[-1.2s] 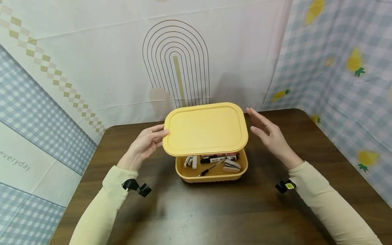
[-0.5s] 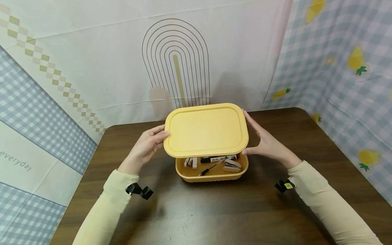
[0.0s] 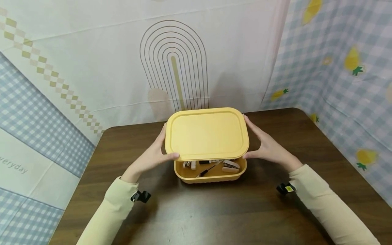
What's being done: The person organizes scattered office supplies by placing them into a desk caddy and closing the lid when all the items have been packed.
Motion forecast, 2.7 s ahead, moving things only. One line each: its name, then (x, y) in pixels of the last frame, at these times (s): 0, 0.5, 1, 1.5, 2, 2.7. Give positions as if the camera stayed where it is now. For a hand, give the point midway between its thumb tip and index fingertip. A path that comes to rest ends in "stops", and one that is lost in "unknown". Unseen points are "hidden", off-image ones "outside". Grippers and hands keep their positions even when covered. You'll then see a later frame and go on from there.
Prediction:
yellow plastic caddy lid: (207, 133) (209, 145) (210, 152) (210, 157) stops
left hand: (176, 137) (178, 151) (181, 157) (180, 161) (181, 153) (190, 157)
right hand: (244, 137) (244, 145) (244, 153) (244, 157) (238, 151) (233, 154)

